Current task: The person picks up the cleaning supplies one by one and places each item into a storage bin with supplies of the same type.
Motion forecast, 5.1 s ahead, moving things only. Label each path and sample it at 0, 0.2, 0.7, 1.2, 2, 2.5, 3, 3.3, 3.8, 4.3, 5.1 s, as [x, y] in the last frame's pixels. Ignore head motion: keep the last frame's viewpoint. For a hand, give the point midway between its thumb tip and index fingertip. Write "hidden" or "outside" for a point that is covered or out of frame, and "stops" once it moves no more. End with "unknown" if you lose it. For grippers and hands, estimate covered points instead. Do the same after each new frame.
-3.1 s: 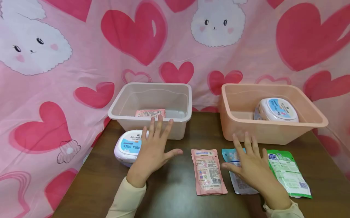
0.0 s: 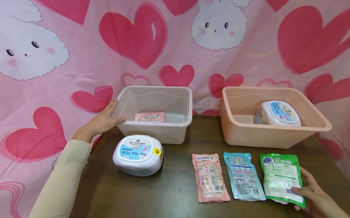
green detergent pouch: [283, 179] [282, 176] [278, 170] [265, 153] [234, 122] [216, 114] [202, 109] [196, 105] [193, 105] [183, 100] [168, 116]
right hand: [298, 176] [298, 175] [295, 168] [284, 150] [249, 118] [229, 110] [212, 104] [206, 101] [201, 99] [190, 93] [185, 88]

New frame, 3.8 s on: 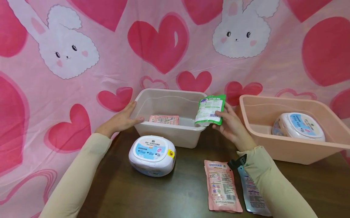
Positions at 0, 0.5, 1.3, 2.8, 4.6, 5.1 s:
green detergent pouch: [210, 110] [199, 104] [180, 121] stops
blue detergent pouch: [250, 191] [250, 191] [250, 191] [260, 186] [260, 184] [252, 173]
right hand: [219, 104] [207, 99] [203, 93] [267, 175] [267, 174] [263, 162]

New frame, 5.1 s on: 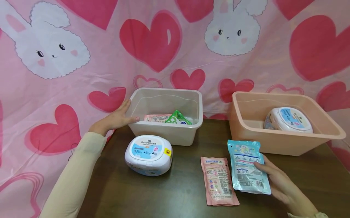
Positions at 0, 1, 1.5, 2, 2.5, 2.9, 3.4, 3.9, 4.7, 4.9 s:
blue detergent pouch: [248, 167] [229, 147] [223, 137] [214, 124] [201, 114] [193, 108] [188, 105] [187, 105] [183, 119] [183, 119]
right hand: [258, 156] [235, 140] [228, 131] [221, 117] [207, 108] [199, 101] [193, 98] [194, 97] [194, 97] [200, 101]

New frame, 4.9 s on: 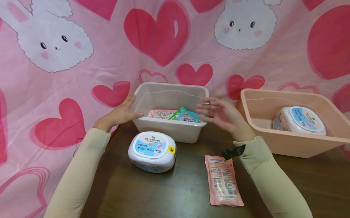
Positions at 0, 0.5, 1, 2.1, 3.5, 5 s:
pink detergent pouch: [224, 180] [224, 180] [224, 180] [223, 179] [225, 163] [220, 116]
right hand: [207, 98] [222, 135] [245, 164] [230, 169] [231, 159] [226, 109]

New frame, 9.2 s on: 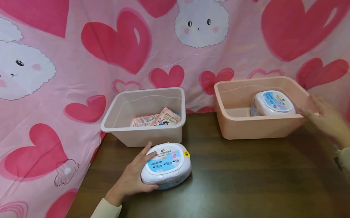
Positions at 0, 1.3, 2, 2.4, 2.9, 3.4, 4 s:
white laundry pod tub with blue label: [166, 165] [225, 125] [240, 98] [246, 96] [250, 95] [244, 102] [246, 109]
left hand: [157, 171] [213, 128] [234, 99] [240, 94] [254, 90] [251, 94] [254, 103]

